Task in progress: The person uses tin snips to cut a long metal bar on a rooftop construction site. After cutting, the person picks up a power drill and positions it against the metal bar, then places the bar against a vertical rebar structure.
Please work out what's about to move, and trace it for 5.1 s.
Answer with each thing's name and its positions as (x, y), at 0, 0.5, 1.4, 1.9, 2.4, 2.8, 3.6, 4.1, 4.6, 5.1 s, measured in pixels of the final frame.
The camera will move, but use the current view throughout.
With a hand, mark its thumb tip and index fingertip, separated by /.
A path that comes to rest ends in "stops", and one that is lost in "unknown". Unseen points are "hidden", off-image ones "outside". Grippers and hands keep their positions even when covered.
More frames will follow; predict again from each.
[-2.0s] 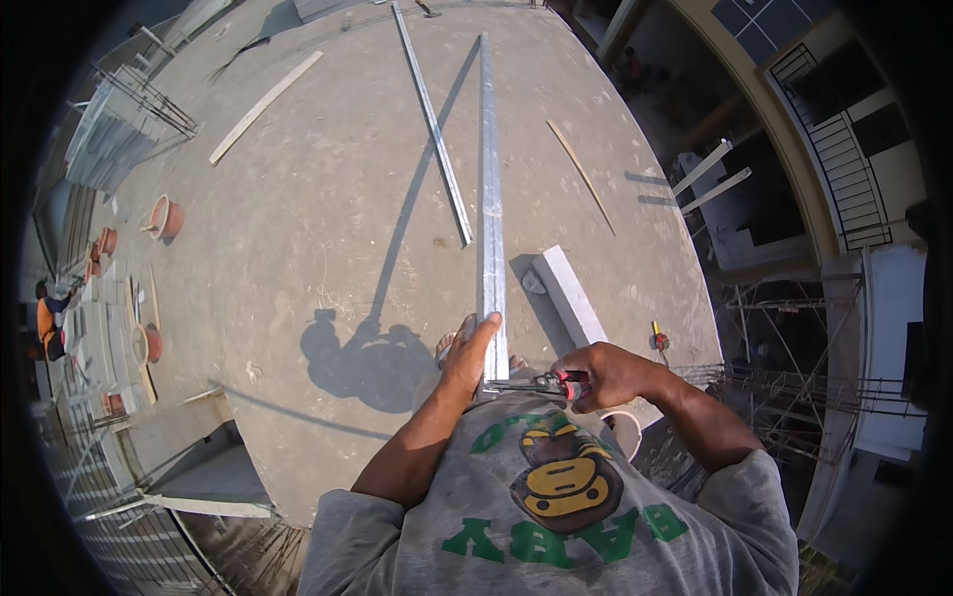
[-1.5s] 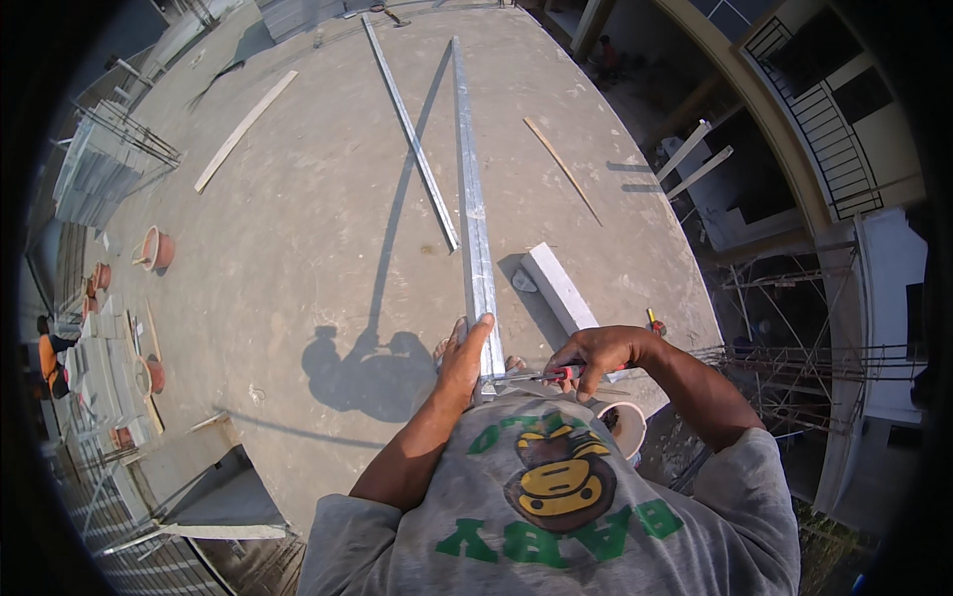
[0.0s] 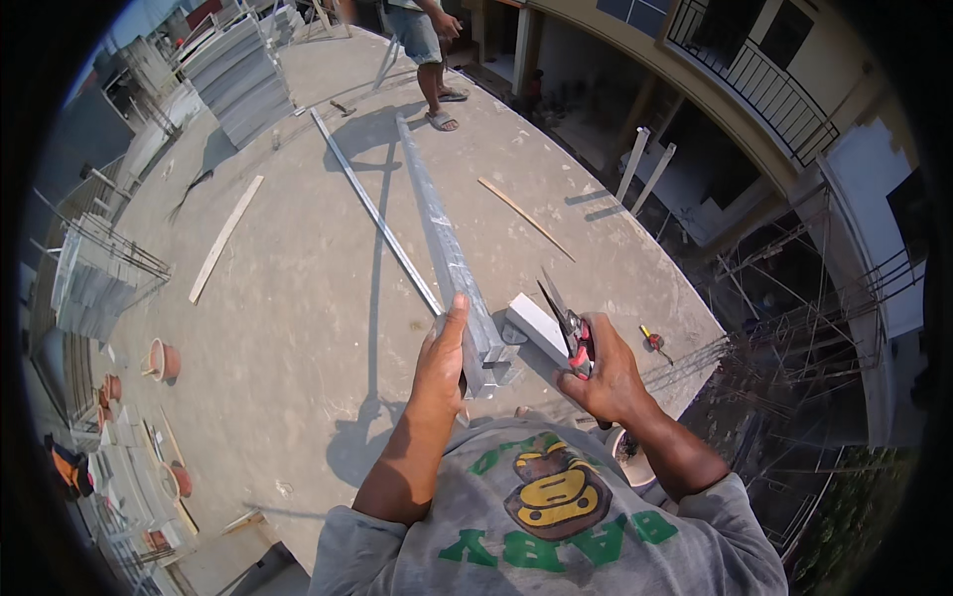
long square metal bar: (450, 261) (420, 235) (419, 208) (418, 211) (422, 218) (424, 257) (427, 257) (395, 218) (419, 230) (388, 226)
red-handled tin snips: (575, 340) (571, 364) (557, 376) (569, 376) (570, 375) (570, 375) (573, 376) (552, 365) (551, 356) (518, 366)
left hand: (454, 295)/(481, 304) (397, 225)/(431, 235) (393, 207)/(415, 208) (376, 205)/(413, 213) (387, 212)/(435, 224) (411, 281)/(442, 289) (362, 258)/(441, 259) (332, 232)/(414, 230) (360, 241)/(435, 245) (325, 237)/(401, 235)
right hand: (564, 379)/(582, 333) (553, 398)/(577, 366) (550, 410)/(569, 387) (553, 389)/(560, 380) (564, 379)/(559, 383) (563, 382)/(558, 387) (557, 397)/(559, 389) (542, 402)/(553, 372) (550, 378)/(555, 332) (537, 388)/(540, 329)

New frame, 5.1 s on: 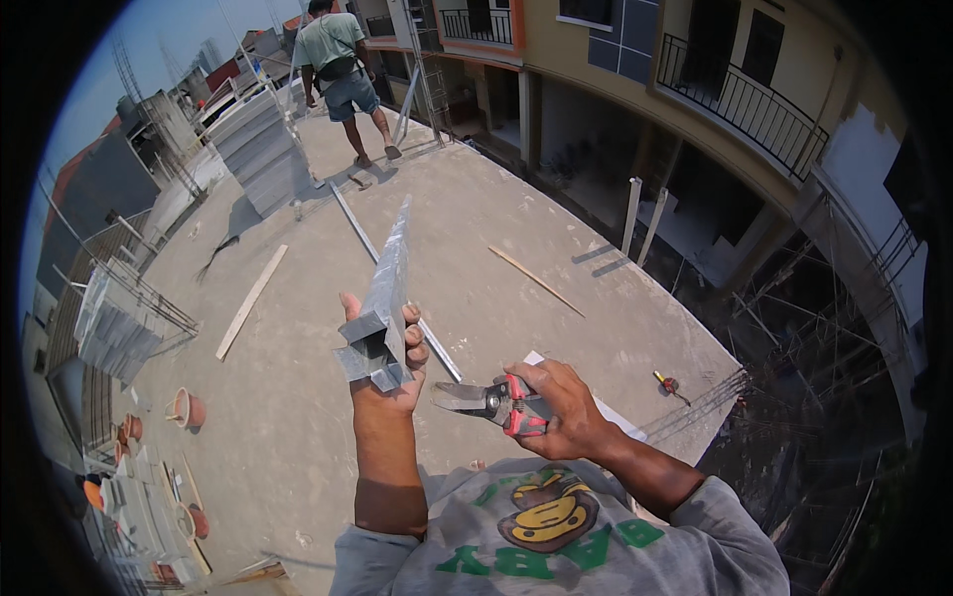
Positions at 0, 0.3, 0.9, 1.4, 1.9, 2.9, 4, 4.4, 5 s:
long square metal bar: (387, 291) (379, 277) (384, 281) (385, 286) (396, 303) (371, 267) (393, 238) (403, 238) (397, 252)
red-handled tin snips: (500, 404) (502, 409) (518, 404) (511, 399) (504, 399) (457, 316) (578, 310) (515, 295) (502, 317)
left hand: (339, 299)/(398, 298) (325, 288)/(391, 278) (331, 281)/(403, 272) (338, 281)/(412, 278) (353, 304)/(422, 302) (333, 272)/(393, 274) (366, 239)/(408, 242) (375, 237)/(414, 240) (374, 252)/(406, 257)
right hand: (521, 424)/(515, 370) (521, 439)/(515, 382) (522, 443)/(530, 397) (528, 426)/(532, 381) (524, 396)/(532, 353) (493, 322)/(490, 287) (555, 308)/(572, 275) (554, 315)/(563, 284) (518, 322)/(532, 292)

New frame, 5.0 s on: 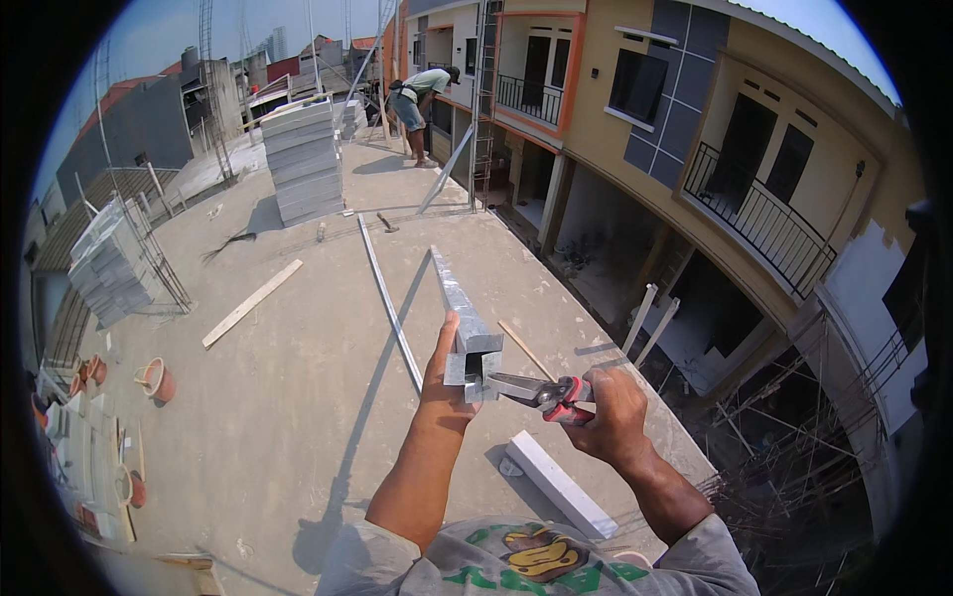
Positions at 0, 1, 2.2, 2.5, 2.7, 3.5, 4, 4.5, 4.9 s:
long square metal bar: (465, 316) (452, 385) (501, 397) (539, 392) (539, 377) (533, 315) (609, 241) (724, 270) (770, 271)
red-handled tin snips: (551, 396) (539, 482) (632, 493) (608, 468) (610, 463) (622, 460) (635, 451) (624, 534) (623, 546)
left hand: (446, 310)/(470, 322) (448, 379)/(459, 398) (514, 405)/(512, 422) (538, 412)/(532, 425) (538, 399)/(537, 421) (557, 341)/(552, 350) (653, 258)/(645, 251) (737, 305)/(729, 281) (762, 275)/(773, 294)
right hand: (562, 403)/(584, 381) (518, 504)/(544, 498) (625, 491)/(609, 502) (593, 482)/(610, 486) (594, 477)/(613, 484) (599, 476)/(636, 465) (615, 462)/(641, 459) (609, 527)/(622, 545) (617, 532)/(614, 558)

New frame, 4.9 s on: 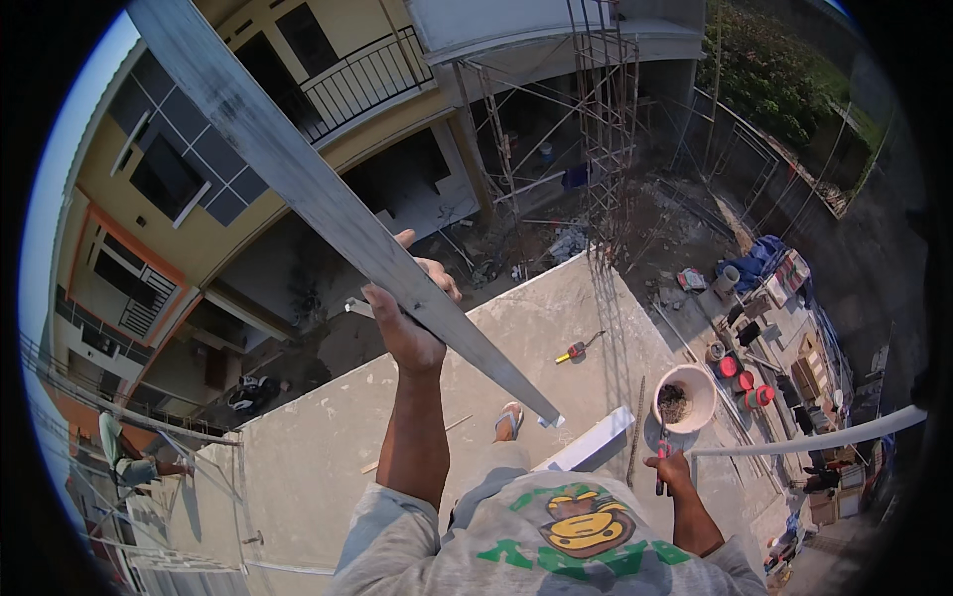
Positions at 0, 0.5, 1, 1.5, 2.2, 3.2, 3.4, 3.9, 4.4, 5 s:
long square metal bar: (365, 246) (410, 153) (447, 196) (422, 213) (474, 283) (209, 453) (221, 541) (221, 578) (194, 565) (158, 585)
red-handled tin snips: (663, 450) (602, 372) (603, 475) (593, 444) (667, 417) hidden hidden hidden hidden hidden
left hand: (366, 296)/(413, 237) (445, 167)/(438, 143) (425, 158)/(415, 133) (368, 164)/(376, 162) (418, 219)/(415, 218) (245, 411)/(232, 423) (238, 488)/(229, 501) (213, 575)/(213, 587) outside (150, 589)/outside
right hand: (646, 461)/(672, 455) (577, 383)/(611, 383) (583, 464)/(605, 492) (577, 440)/(602, 457) (654, 412)/(670, 431) (542, 265)/(550, 266) (486, 302)/(497, 300) (392, 399)/(402, 390) (289, 457)/(297, 449) (255, 488)/(261, 481)

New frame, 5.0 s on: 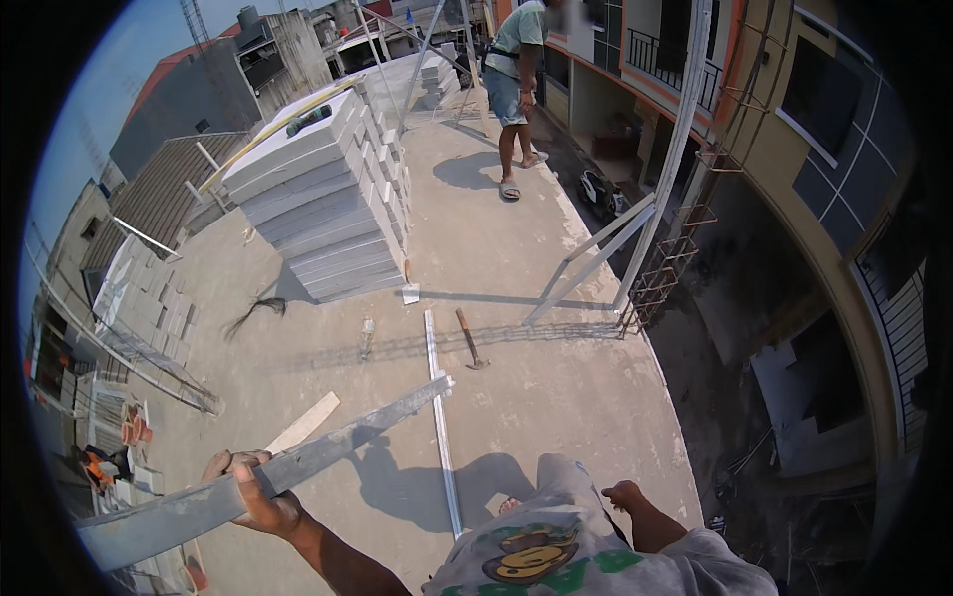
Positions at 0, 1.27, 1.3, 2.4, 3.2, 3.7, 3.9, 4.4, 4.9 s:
long square metal bar: (283, 471) (294, 198) (296, 195) (233, 152) (231, 152) (229, 156) (228, 160) (233, 162) (239, 150)
teal cordless drill: (308, 121) (308, 121) (308, 121) (316, 120) (317, 153) stops
left hand: (239, 470)/(215, 455) (249, 188)/(239, 206) (251, 184)/(241, 204) (251, 137)/(228, 168) (244, 137)/(224, 167) (243, 141)/(225, 174) (241, 144)/(225, 177) (248, 145)/(229, 180) (258, 133)/(232, 170)
right hand: (600, 494)/(610, 504) (324, 130)/(325, 119) (320, 130)/(321, 119) (328, 125)/(315, 141) (328, 164)/(323, 166) (325, 162)/(318, 164) (325, 163)/(319, 166) (323, 158)/(317, 171) (327, 158)/(320, 173)

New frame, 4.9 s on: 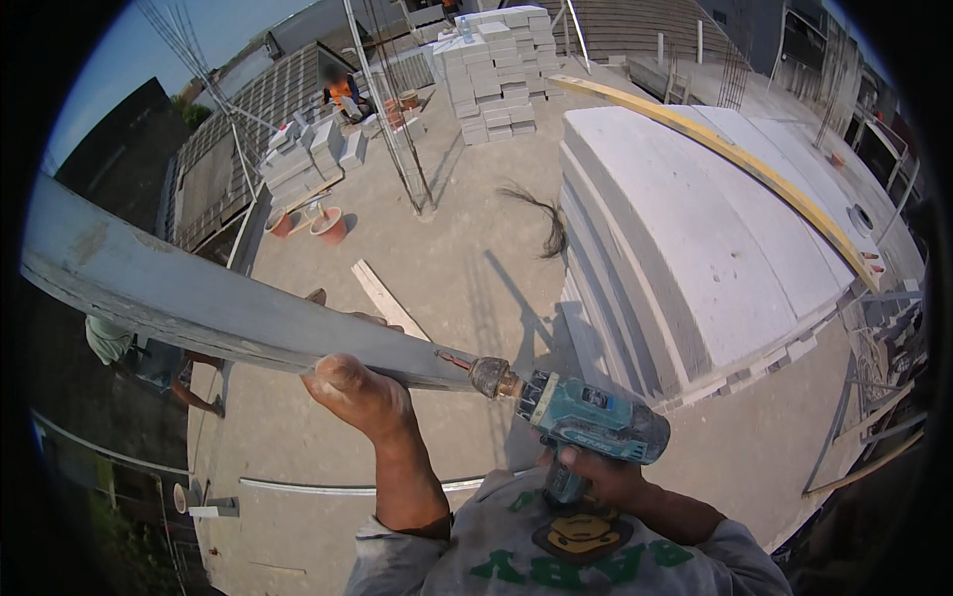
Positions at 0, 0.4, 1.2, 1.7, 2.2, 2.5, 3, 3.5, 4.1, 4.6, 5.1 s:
long square metal bar: (283, 328) (283, 332) (276, 343) (271, 363) (268, 403) (272, 418) (246, 431) (196, 481) (186, 511) (166, 449) (144, 436)
teal cordless drill: (584, 422) (589, 431) (596, 431) (601, 428) (602, 426) (601, 430) (573, 433) (400, 444) (292, 405) (225, 348) (176, 378)
left hand: (318, 371)/(316, 296) (333, 379)/(319, 295) (318, 385)/(309, 305) (322, 408)/(311, 317) (295, 444)/(291, 345) (305, 456)/(296, 360) (262, 455)/(258, 389) (254, 460)/(232, 450) (208, 482)/(200, 484) (169, 439)/(161, 442) (152, 423)/(143, 431)
right hand: (555, 460)/(541, 430) (555, 474)/(538, 447) (561, 475)/(547, 449) (578, 478)/(559, 438) (594, 474)/(568, 450) (594, 477)/(569, 458) (568, 484)/(538, 452) (409, 487)/(390, 461) (296, 435)/(290, 421) (224, 363)/(223, 369) (174, 387)/(173, 389)

